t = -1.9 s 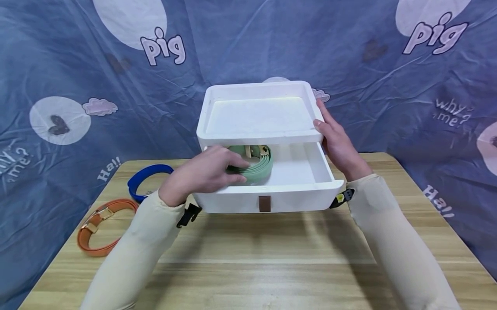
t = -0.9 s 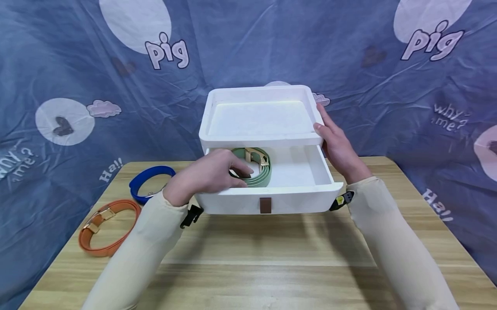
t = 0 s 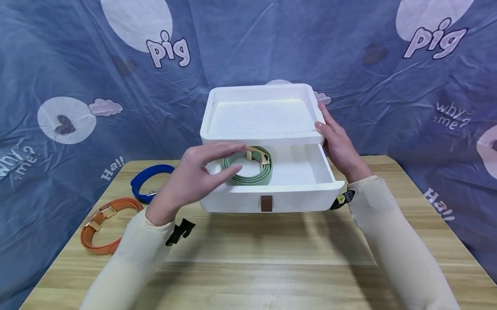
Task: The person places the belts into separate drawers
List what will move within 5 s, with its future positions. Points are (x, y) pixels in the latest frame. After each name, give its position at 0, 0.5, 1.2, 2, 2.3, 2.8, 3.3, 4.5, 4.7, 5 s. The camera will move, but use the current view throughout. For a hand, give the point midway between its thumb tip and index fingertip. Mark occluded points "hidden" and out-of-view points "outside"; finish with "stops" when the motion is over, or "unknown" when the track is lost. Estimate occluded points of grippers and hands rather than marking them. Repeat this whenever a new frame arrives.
left hand: (247, 159) (251, 193) (271, 236) (275, 228) (277, 226) (275, 220) (274, 210) (274, 207) stops

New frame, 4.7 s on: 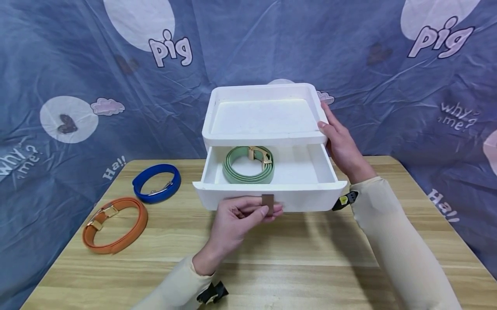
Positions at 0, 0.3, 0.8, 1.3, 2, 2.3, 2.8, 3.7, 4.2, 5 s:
white drawer with brown tab: (268, 187) (268, 185) (268, 183) (268, 181) (267, 178) (267, 177) (267, 176) (266, 173) stops
left hand: (276, 208) (276, 206) (276, 204) (275, 202) (274, 198) (274, 197) (274, 195) (274, 190) stops

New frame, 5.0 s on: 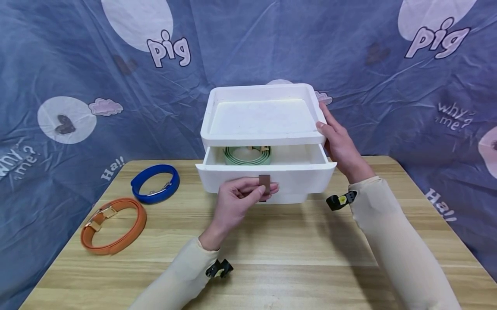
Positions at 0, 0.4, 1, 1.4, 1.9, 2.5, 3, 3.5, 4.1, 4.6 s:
left hand: (272, 187) (273, 186) (272, 184) (272, 182) (272, 180) (272, 178) (272, 176) (272, 175) stops

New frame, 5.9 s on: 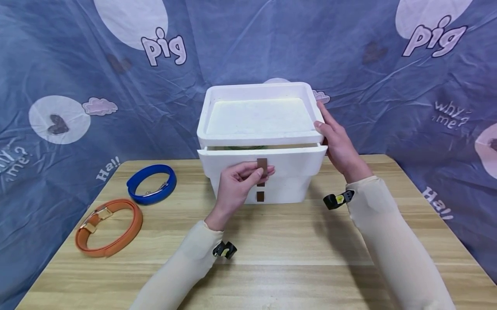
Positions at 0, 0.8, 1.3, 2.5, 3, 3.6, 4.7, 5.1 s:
left hand: (270, 168) (269, 166) (270, 164) (270, 161) (269, 160) (269, 159) (262, 167) (260, 184)

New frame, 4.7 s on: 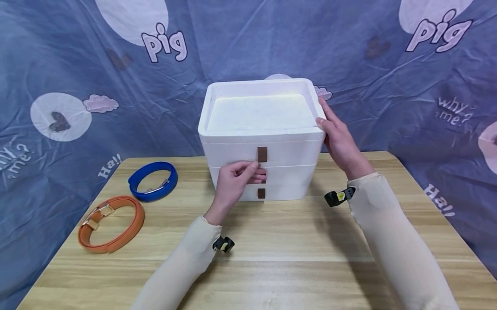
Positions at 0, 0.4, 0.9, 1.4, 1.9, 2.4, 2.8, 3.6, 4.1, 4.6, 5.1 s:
left hand: (263, 164) (261, 182) (269, 182) (271, 184) (272, 181) (272, 181) (272, 181) (271, 183) stops

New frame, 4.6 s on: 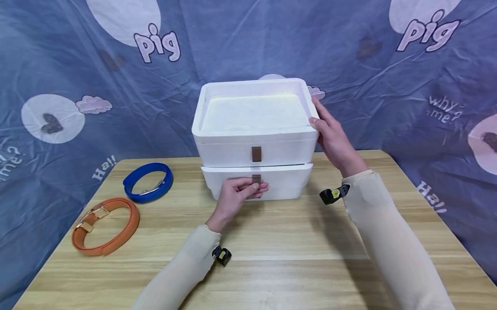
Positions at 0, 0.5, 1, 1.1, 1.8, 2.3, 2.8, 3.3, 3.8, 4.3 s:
left hand: (266, 185) (266, 185) (267, 187) (267, 187) (267, 189) (266, 190) (267, 192) stops

